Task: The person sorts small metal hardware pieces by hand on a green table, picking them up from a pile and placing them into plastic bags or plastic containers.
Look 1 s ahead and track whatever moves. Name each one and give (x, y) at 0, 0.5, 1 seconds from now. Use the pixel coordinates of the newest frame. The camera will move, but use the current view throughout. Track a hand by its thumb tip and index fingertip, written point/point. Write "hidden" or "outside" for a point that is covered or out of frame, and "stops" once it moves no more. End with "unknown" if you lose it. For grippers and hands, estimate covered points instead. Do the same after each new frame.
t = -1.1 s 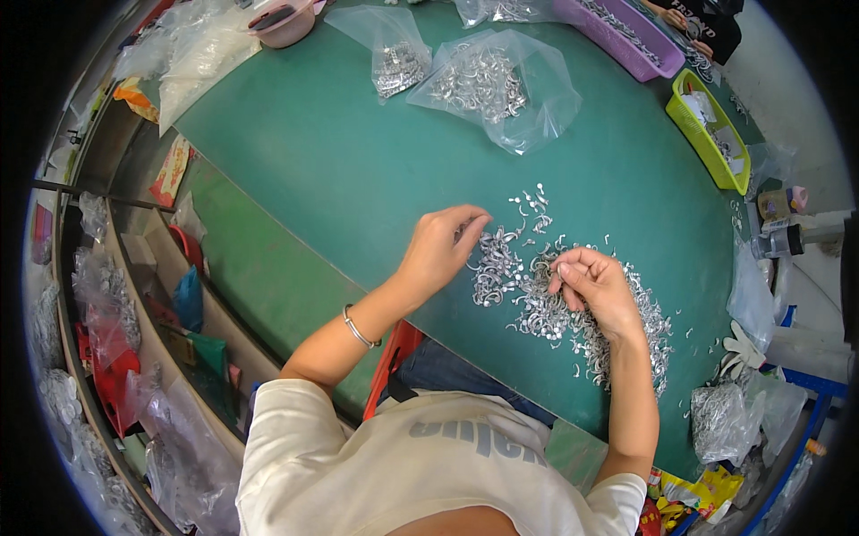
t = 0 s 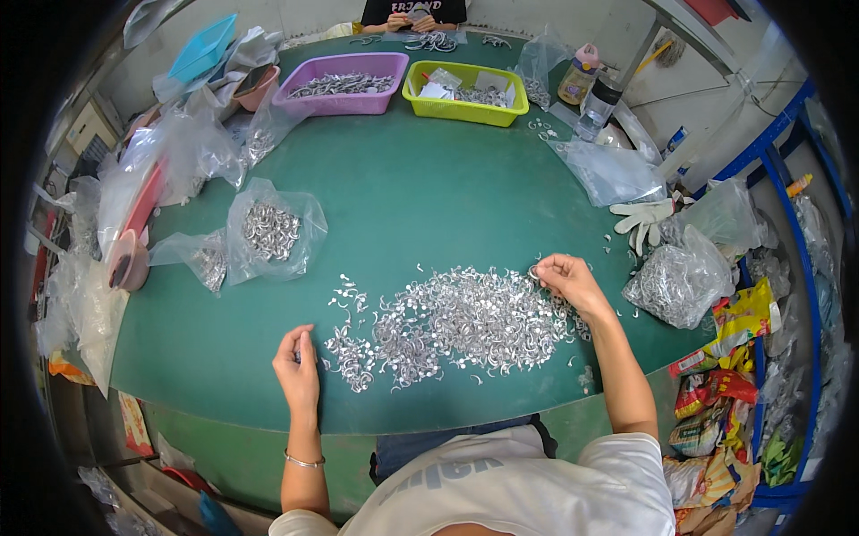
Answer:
small curved metal piece: (533, 272) (580, 127) hidden
left hand: (306, 334)/(312, 329) (304, 383)/(308, 376) (293, 405)/(296, 398)
right hand: (537, 268)/(535, 273) (583, 130)/(580, 133) (572, 39)/(573, 43)

